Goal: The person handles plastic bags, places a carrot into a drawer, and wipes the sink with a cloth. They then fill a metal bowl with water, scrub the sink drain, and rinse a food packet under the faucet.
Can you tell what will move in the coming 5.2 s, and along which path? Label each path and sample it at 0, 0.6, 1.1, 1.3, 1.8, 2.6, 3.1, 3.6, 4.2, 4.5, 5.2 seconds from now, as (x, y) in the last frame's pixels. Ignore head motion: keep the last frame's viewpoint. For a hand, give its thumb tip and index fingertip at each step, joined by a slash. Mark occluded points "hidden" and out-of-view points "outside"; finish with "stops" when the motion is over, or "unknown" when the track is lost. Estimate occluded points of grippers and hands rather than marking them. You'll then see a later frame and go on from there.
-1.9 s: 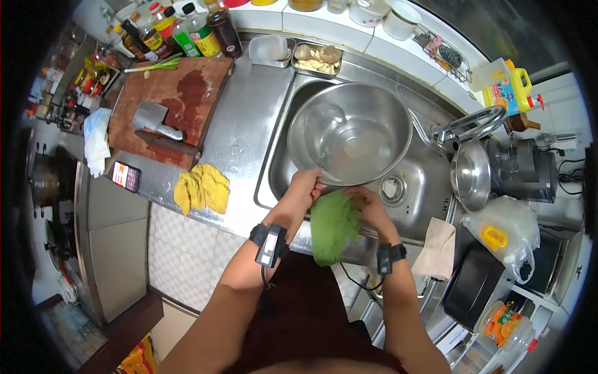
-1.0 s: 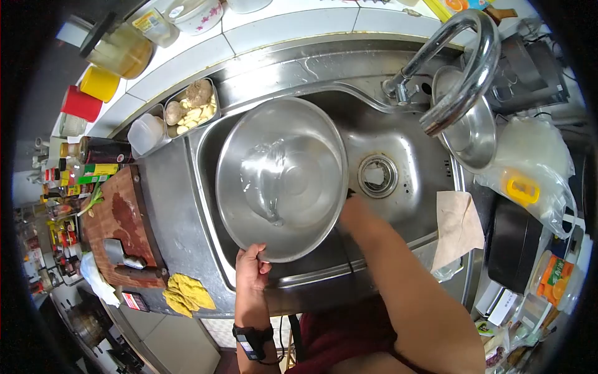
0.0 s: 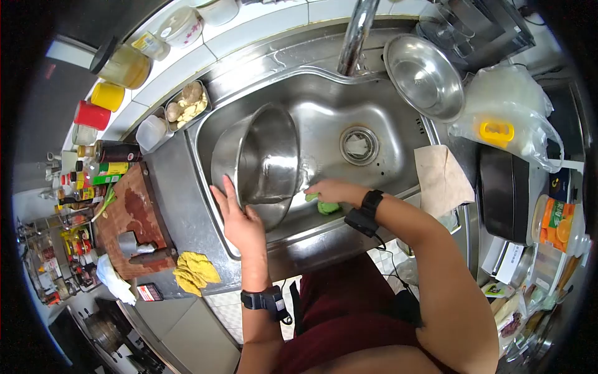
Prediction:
large deep steel bowl: (257, 166) (263, 152) (265, 150) (274, 145) (298, 147) (294, 160) (295, 163) (289, 162) (275, 162) stops
green dishcloth: (325, 204) (322, 153) (302, 150) (333, 115) (365, 105) (379, 162) (361, 162) (348, 169) (335, 187) (340, 191) (340, 191)
left hand: (243, 209)/(224, 179) (257, 198)/(248, 165) (262, 189)/(254, 155) (265, 181)/(259, 147) (286, 180)/(282, 147) (279, 194)/(274, 161) (277, 195)/(272, 162) (266, 193)/(254, 164) (249, 199)/(242, 192) (249, 202)/(244, 199) (344, 168)/(345, 160)
right hand: (321, 197)/(307, 194) (329, 164)/(322, 154) (321, 158)/(309, 154) (345, 132)/(339, 123) (374, 118)/(369, 109) (380, 160)/(383, 146) (361, 167)/(362, 160) (354, 171)/(346, 164) (339, 186)/(332, 177) (347, 167)/(346, 155) (356, 155)/(356, 155)

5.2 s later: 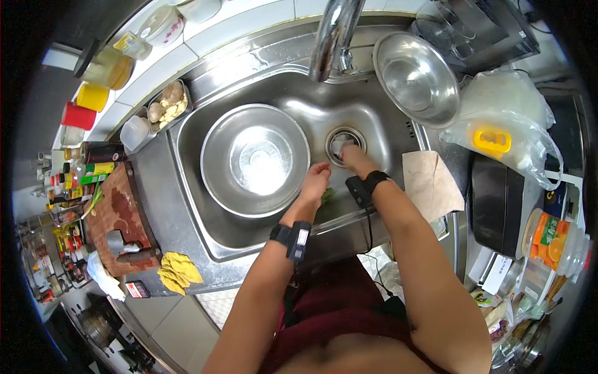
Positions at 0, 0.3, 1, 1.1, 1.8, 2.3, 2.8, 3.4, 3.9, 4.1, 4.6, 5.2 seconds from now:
metal sink strainer basket: (345, 146) (344, 146) (348, 145) (350, 146) (354, 160) (359, 150) (361, 145) (366, 144) (368, 140) (369, 140) (366, 141) (370, 170)
left hand: (327, 172)/(328, 163) (335, 165)/(334, 160) (337, 162)/(335, 157) (333, 160)/(325, 153) (339, 169)/(333, 150) (347, 159)/(347, 144) (348, 153)/(345, 136) (350, 151)/(342, 130) (350, 148)/(343, 126) (353, 149)/(344, 128) (351, 152)/(342, 133) (352, 179)/(350, 165)
right hand: (342, 156)/(342, 156) (347, 150)/(346, 148) (349, 152)/(348, 152) (350, 150)/(348, 151) (383, 191)/(386, 194) (384, 191)/(384, 197) (384, 191)/(384, 198) (383, 189)/(384, 197) (384, 190)/(385, 196) (384, 190)/(385, 196) (386, 191)/(386, 196) (394, 195)/(392, 191)

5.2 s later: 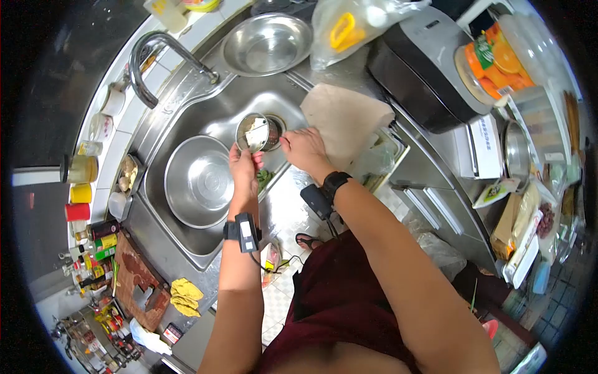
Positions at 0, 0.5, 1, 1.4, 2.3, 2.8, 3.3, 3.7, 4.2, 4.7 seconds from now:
metal sink strainer basket: (253, 133) (359, 167) (362, 164) (367, 164) (367, 170) (375, 178) (320, 188) (262, 140) (266, 131) (266, 132)
left hand: (248, 149)/(245, 140) (341, 176)/(341, 165) (348, 179)/(346, 175) (344, 178)/(341, 175) (345, 176)/(346, 174) (344, 180)/(348, 179) (302, 192)/(295, 182) (255, 158)/(246, 154) (261, 141)/(257, 143) (258, 134)/(255, 133)
right hand: (286, 138)/(288, 137) (381, 165)/(369, 151) (358, 177)/(359, 154) (362, 176)/(363, 152) (363, 183)/(365, 158) (394, 175)/(382, 166) (350, 172)/(324, 174) (270, 138)/(273, 129) (270, 129)/(281, 124) (267, 78)/(264, 94)

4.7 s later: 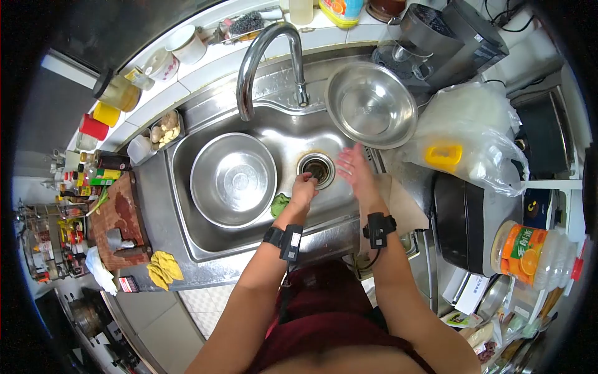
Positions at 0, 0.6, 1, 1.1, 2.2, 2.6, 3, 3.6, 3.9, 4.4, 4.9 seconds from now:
shallow wide-rimmed steel basin: (371, 105) (342, 145) (307, 175) (306, 179) (369, 263) (461, 320) (487, 331) (506, 305) (514, 296) (500, 308) (487, 307)
steel bowl with yellow food: (497, 295) (497, 295) (497, 295) (497, 295) (497, 295) (497, 295) (497, 295) (495, 305) (509, 324) (509, 334) (502, 307)
left hand: (315, 180)/(310, 174) (294, 204)/(293, 196) (272, 227)/(275, 218) (272, 229)/(274, 220) (309, 274)/(302, 275) (421, 339)/(424, 334) (470, 340)/(473, 336) (491, 313)/(493, 311) (499, 308)/(499, 305) (493, 310)/(491, 310) (483, 320)/(484, 318)
right hand: (357, 145)/(343, 151) (362, 184)/(358, 191) (336, 232)/(340, 230) (339, 239)/(342, 236) (382, 305)/(370, 302) (458, 351)/(447, 348) (482, 337)/(471, 335) (486, 319)/(482, 317) (496, 342)/(493, 340) (495, 352)/(491, 351) (491, 328)/(487, 326)

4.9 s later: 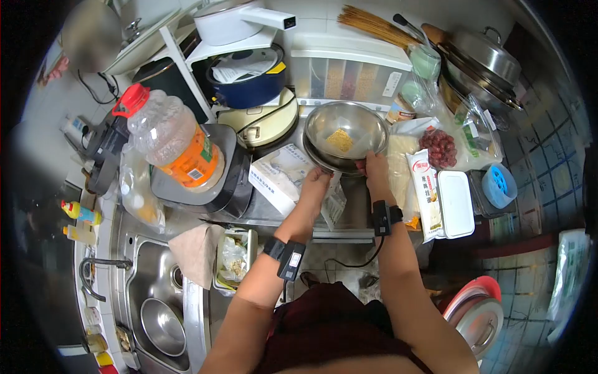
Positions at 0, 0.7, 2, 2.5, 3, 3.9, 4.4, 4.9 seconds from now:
white and green food packet: (334, 202) (334, 202) (334, 202) (334, 202) (333, 200) (351, 244) (267, 299) (187, 325)
left hand: (328, 175)/(330, 171) (271, 230)/(274, 223) (189, 329)/(187, 326) (190, 322)/(188, 321) (248, 286)/(250, 282) (279, 299)/(282, 288) (221, 334)/(229, 317) (157, 349)/(166, 339)
right hand: (369, 150)/(364, 156) (315, 196)/(310, 209) (201, 344)/(187, 329) (193, 335)/(190, 325) (301, 234)/(312, 232) (362, 269)/(356, 264) (261, 329)/(260, 328) (174, 330)/(174, 327)

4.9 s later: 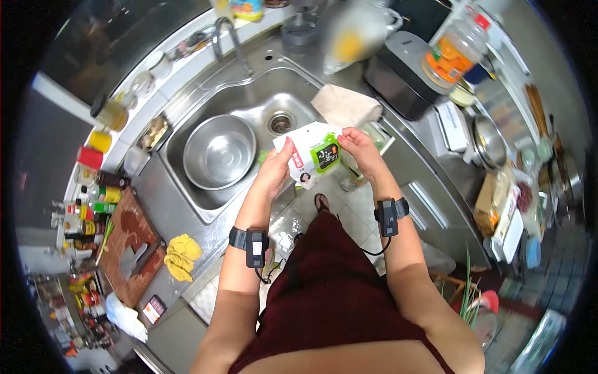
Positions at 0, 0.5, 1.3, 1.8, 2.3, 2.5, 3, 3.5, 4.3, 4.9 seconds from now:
white and green food packet: (311, 152) (274, 115) (239, 90) (232, 87) (221, 91) (229, 97) (220, 97) (219, 100) (224, 103) (226, 103)
left hand: (290, 138)/(305, 140) (263, 106)/(273, 107) (224, 87)/(234, 87) (215, 86)/(226, 84) (211, 89)/(221, 85) (220, 90)/(230, 88) (215, 95)/(225, 90) (209, 92)/(220, 90) (201, 97)/(213, 95) (205, 93)/(217, 92)
right hand: (340, 136)/(338, 135) (278, 95)/(277, 96) (248, 60)/(250, 56) (248, 60)/(250, 53) (227, 85)/(226, 83) (224, 88)/(226, 89) (218, 92)/(223, 93) (214, 89)/(216, 95) (240, 93)/(238, 103) (232, 86)/(227, 99)

